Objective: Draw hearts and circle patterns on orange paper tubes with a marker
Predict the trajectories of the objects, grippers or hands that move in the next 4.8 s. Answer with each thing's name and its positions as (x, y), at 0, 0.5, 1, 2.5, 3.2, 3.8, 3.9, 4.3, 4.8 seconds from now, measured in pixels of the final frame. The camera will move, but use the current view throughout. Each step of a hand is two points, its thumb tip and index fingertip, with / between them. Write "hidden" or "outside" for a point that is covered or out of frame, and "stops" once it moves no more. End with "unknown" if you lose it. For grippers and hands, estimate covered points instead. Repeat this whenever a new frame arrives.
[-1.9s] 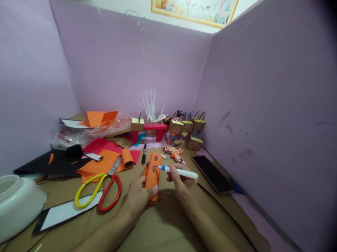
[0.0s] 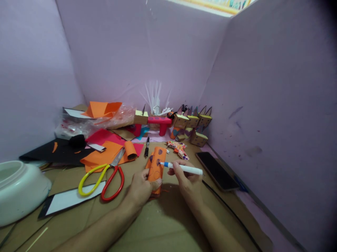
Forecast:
white marker with blue band: (182, 167) (183, 167) (183, 167) (190, 168) (187, 169) (185, 172) (186, 170) stops
right hand: (173, 163)/(171, 166) (175, 162)/(172, 165) (174, 162)/(172, 165) (182, 162)/(179, 163) (177, 164)/(175, 165) (176, 166)/(172, 169) (177, 166)/(174, 167) (176, 166)/(174, 168) (178, 164)/(175, 166)

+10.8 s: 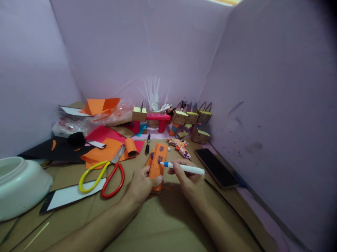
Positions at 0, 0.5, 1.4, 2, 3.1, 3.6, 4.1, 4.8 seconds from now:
right hand: (174, 163)/(171, 165) (176, 162)/(174, 164) (178, 161)/(175, 162) (177, 160)/(175, 162) (176, 162)/(174, 163) (177, 161)/(175, 161) (178, 159)/(176, 160) (179, 159)/(177, 161)

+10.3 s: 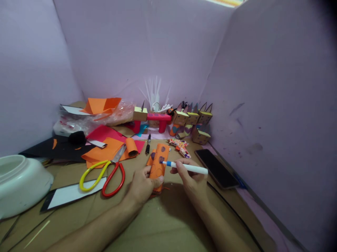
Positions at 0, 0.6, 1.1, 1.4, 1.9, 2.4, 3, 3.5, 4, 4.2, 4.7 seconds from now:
long orange paper tube: (159, 167) (158, 167) (158, 167) (158, 167) (159, 167) (158, 167) (159, 167) (163, 169) (172, 173) (171, 172) (174, 173)
white marker with blue band: (186, 167) (187, 166) (187, 166) (187, 167) (188, 166) (186, 168) (188, 166) (193, 160) (187, 160) stops
left hand: (166, 177)/(164, 171) (166, 176)/(163, 172) (166, 176)/(162, 171) (165, 178)/(162, 173) (167, 178)/(163, 172) (166, 177)/(164, 171) (166, 177)/(163, 172) (172, 178)/(168, 168) (177, 192)/(174, 179) (180, 194)/(173, 182) (167, 177)/(180, 184)
right hand: (177, 162)/(175, 164) (178, 161)/(176, 162) (178, 161)/(176, 163) (177, 161)/(175, 164) (178, 161)/(176, 161) (177, 162)/(175, 164) (178, 161)/(177, 162) (186, 155)/(184, 149) (181, 157)/(174, 159) (181, 159)/(176, 155) (185, 155)/(171, 160)

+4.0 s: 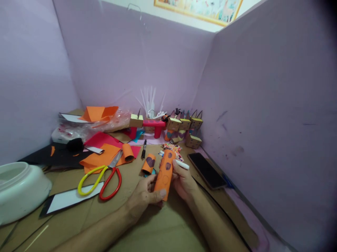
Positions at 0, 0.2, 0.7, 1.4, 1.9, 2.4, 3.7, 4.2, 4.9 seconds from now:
long orange paper tube: (165, 175) (164, 174) (166, 174) (164, 173) (155, 168) stops
white marker with blue band: (178, 162) (178, 164) (180, 163) (177, 164) (186, 159) (180, 177) stops
left hand: (168, 191)/(167, 181) (172, 193)/(166, 183) (161, 179)/(172, 184) (171, 193)/(169, 184) (162, 185)/(159, 181) stops
right hand: (173, 159)/(166, 162) (172, 161)/(168, 159) (176, 158)/(164, 163) (172, 159)/(166, 159) (183, 153)/(178, 150) (170, 175)/(169, 174) (169, 174)/(167, 177) stops

